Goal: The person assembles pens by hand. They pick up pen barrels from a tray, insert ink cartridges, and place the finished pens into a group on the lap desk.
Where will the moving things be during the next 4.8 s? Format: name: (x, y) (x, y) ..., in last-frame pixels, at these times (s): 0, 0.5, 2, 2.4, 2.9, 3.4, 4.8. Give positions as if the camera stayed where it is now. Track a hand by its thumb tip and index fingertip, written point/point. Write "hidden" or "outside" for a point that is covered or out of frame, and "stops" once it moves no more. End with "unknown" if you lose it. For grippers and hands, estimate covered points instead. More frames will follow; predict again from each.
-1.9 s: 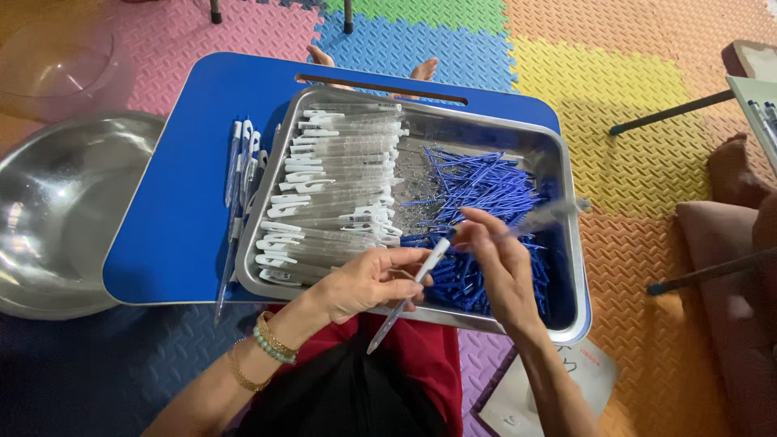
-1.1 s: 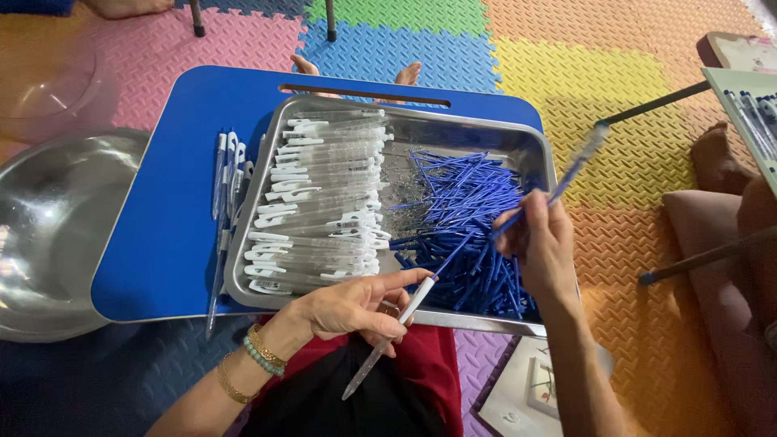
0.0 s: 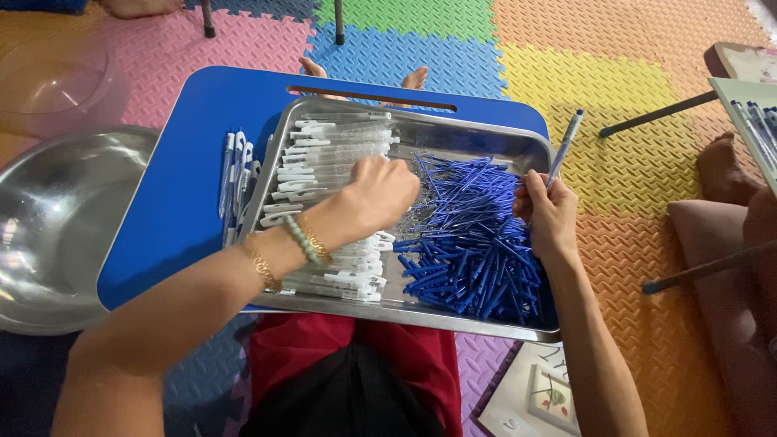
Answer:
clear pen with white clip and blue button: (559, 160) (554, 158) (571, 170) (585, 218) (502, 288) (479, 296) (545, 187)
clear pen with white clip: (401, 194) (306, 144) hidden hidden hidden hidden hidden
clear pen with white clip: (226, 175) hidden (232, 177) (209, 166) (367, 279) (387, 297) (390, 352)
left hand: (386, 199)/(391, 201) (313, 144)/(281, 81) (240, 178)/(226, 167) (223, 181)/(219, 149) (370, 283)/(391, 248) (394, 303)/(414, 276) (400, 355)/(425, 291)
right hand: (534, 172)/(525, 179) (525, 175)/(519, 186) (548, 184)/(536, 183) (581, 212)/(540, 224) (436, 288)/(440, 277) (424, 289)/(431, 279) (510, 202)/(501, 219)

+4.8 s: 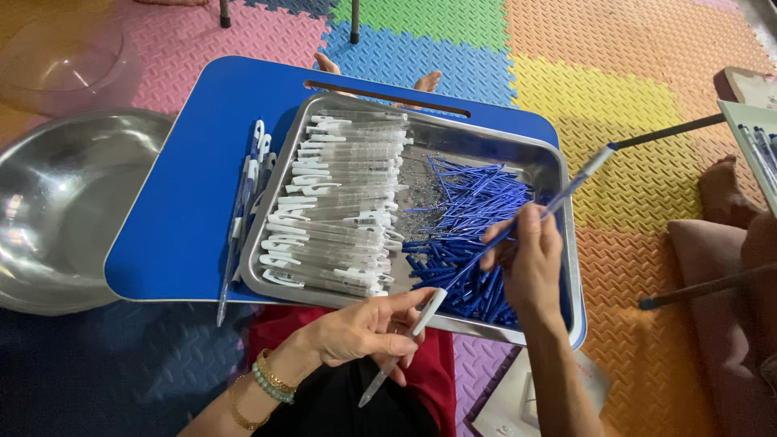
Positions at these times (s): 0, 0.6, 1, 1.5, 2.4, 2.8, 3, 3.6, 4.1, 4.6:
clear pen with white clip and blue button: (565, 194) (576, 202) (619, 220) (533, 216) (593, 181) (588, 185) (584, 189) (543, 197) (541, 200) (536, 214)
clear pen with white clip: (403, 347) (403, 350) (391, 342) (394, 331) (395, 227) (393, 215) (394, 213) (414, 224) (422, 195) (355, 122)
blue ink refill: (461, 274) (473, 282) (479, 278) (470, 269) hidden hidden hidden hidden hidden hidden
left hand: (412, 351)/(438, 289) (433, 340)/(454, 293) (422, 334)/(447, 294) (429, 323)/(451, 280) (411, 252)/(410, 251) (402, 247)/(402, 246) (404, 228)/(406, 230) (410, 208)/(402, 211) (427, 197)/(441, 173) (361, 118)/(328, 72)
right hand: (528, 207)/(518, 222) (539, 217)/(524, 231) (586, 225)/(572, 232) (504, 243)/(488, 238) (576, 205)/(560, 193) (571, 212)/(550, 204) (568, 216)/(543, 212) (530, 225)/(501, 217) (529, 231)/(500, 224) (525, 239)/(497, 239)

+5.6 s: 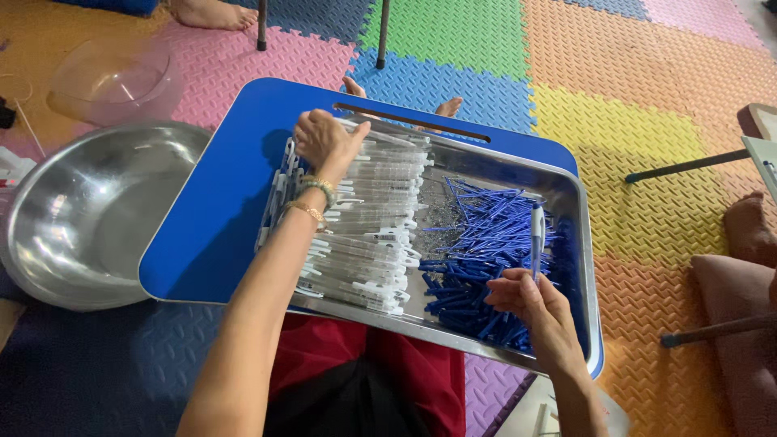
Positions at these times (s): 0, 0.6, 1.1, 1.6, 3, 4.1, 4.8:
clear pen with white clip and blue button: (537, 252) (533, 249) (537, 259) (537, 260) (575, 290) (511, 283) (517, 287)
clear pen with white clip: hidden hidden (282, 185) (267, 186) (326, 185) (417, 274) (418, 286)
left hand: (369, 124)/(321, 117) (344, 128)/(345, 123) (294, 159)/(283, 162) (281, 207)/(261, 210) (333, 194)/(335, 194) (420, 280)/(436, 262) (429, 280)/(437, 266)
right hand: (526, 279)/(503, 275) (525, 277)/(500, 276) (527, 282)/(503, 281) (529, 283)/(505, 284) (530, 282)/(513, 291) (452, 271)/(453, 264) (451, 267)/(455, 265)

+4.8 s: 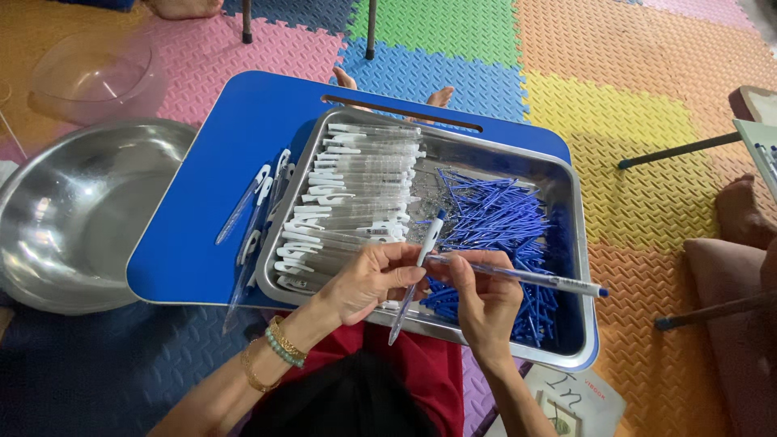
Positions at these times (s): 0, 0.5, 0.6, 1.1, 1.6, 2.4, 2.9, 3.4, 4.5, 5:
clear pen with white clip and blue button: (516, 274) (523, 283) (523, 284) (517, 289) (560, 263) (610, 198) (529, 227) (586, 185) (584, 213) (575, 216)
clear pen with white clip: (416, 277) (416, 277) (417, 278) (416, 285) (415, 294) (406, 337) (411, 328) (400, 273) (352, 173) (348, 192)
left hand: (427, 271)/(435, 256) (420, 274)/(438, 260) (421, 277)/(439, 259) (428, 281)/(432, 260) (429, 286)/(440, 261) (420, 335)/(450, 278) (428, 324)/(458, 269) (421, 264)/(436, 237) (351, 158)/(311, 144) (334, 195)/(322, 186)
right hand: (449, 257)/(453, 255) (461, 265)/(462, 261) (458, 266)/(462, 262) (444, 264)/(453, 263) (492, 244)/(469, 250) (581, 200)/(571, 203) (507, 251)/(485, 238) (561, 191)/(552, 197) (566, 227)/(562, 212) (558, 235)/(552, 218)

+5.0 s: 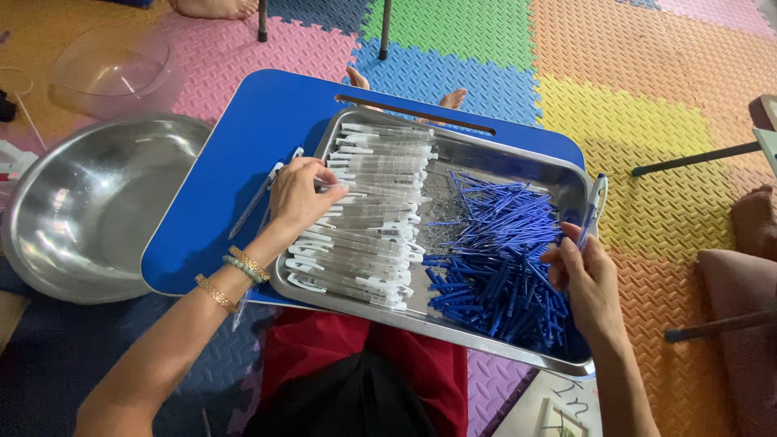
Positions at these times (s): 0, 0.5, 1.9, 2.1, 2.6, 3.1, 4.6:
clear pen with white clip and blue button: (589, 221) (582, 230) (514, 272) (514, 273) (481, 340) (510, 227) (602, 236)
clear pen with white clip: (255, 200) (258, 202) (411, 268) (417, 273) (423, 289) (428, 309) (417, 347)
left hand: (344, 193)/(333, 183) (280, 176)/(269, 170) (415, 274)/(429, 254) (421, 279)/(435, 251) (437, 286)/(447, 258) (439, 310)/(458, 272) (430, 348)/(467, 293)
right hand: (570, 239)/(564, 222) (564, 250)/(556, 236) (459, 264)/(463, 255) (458, 264)/(461, 256) (436, 284)/(443, 287) (477, 245)/(466, 249) (576, 241)/(564, 246)

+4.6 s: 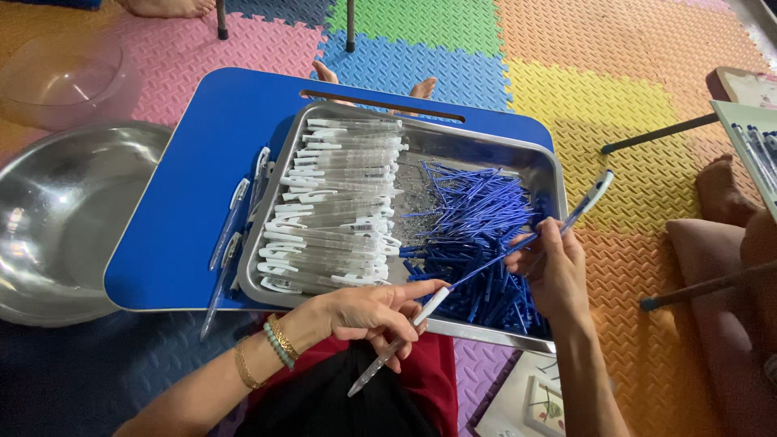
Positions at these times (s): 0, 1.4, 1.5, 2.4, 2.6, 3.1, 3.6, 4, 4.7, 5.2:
clear pen with white clip and blue button: (573, 216) (570, 186) (569, 190) (566, 203) (560, 208) (572, 215) (572, 223) (600, 248) (506, 275) (508, 277)
clear pen with white clip: (398, 341) (390, 193) (390, 194) (354, 119) (354, 124) hidden hidden hidden hidden hidden
clear pen with white clip: (256, 186) (256, 186) (256, 186) hidden hidden hidden (254, 175) (268, 178) (402, 272) (408, 281)
left hand: (413, 341)/(447, 283) (413, 198)/(407, 199) (416, 203)/(409, 206) (351, 112)/(318, 83) (348, 116)/(317, 97) (286, 138)/(280, 123) (270, 172)/(256, 173) (286, 163)/(287, 134) (417, 280)/(425, 255) (431, 283)/(434, 251)
right hand: (549, 223)/(538, 228) (551, 200)/(546, 190) (550, 204)/(544, 194) (544, 218)/(532, 213) (545, 222)/(532, 212) (553, 232)/(540, 222) (549, 232)/(531, 238) (581, 243)/(544, 250) (450, 265)/(452, 261) (441, 262)/(449, 258)

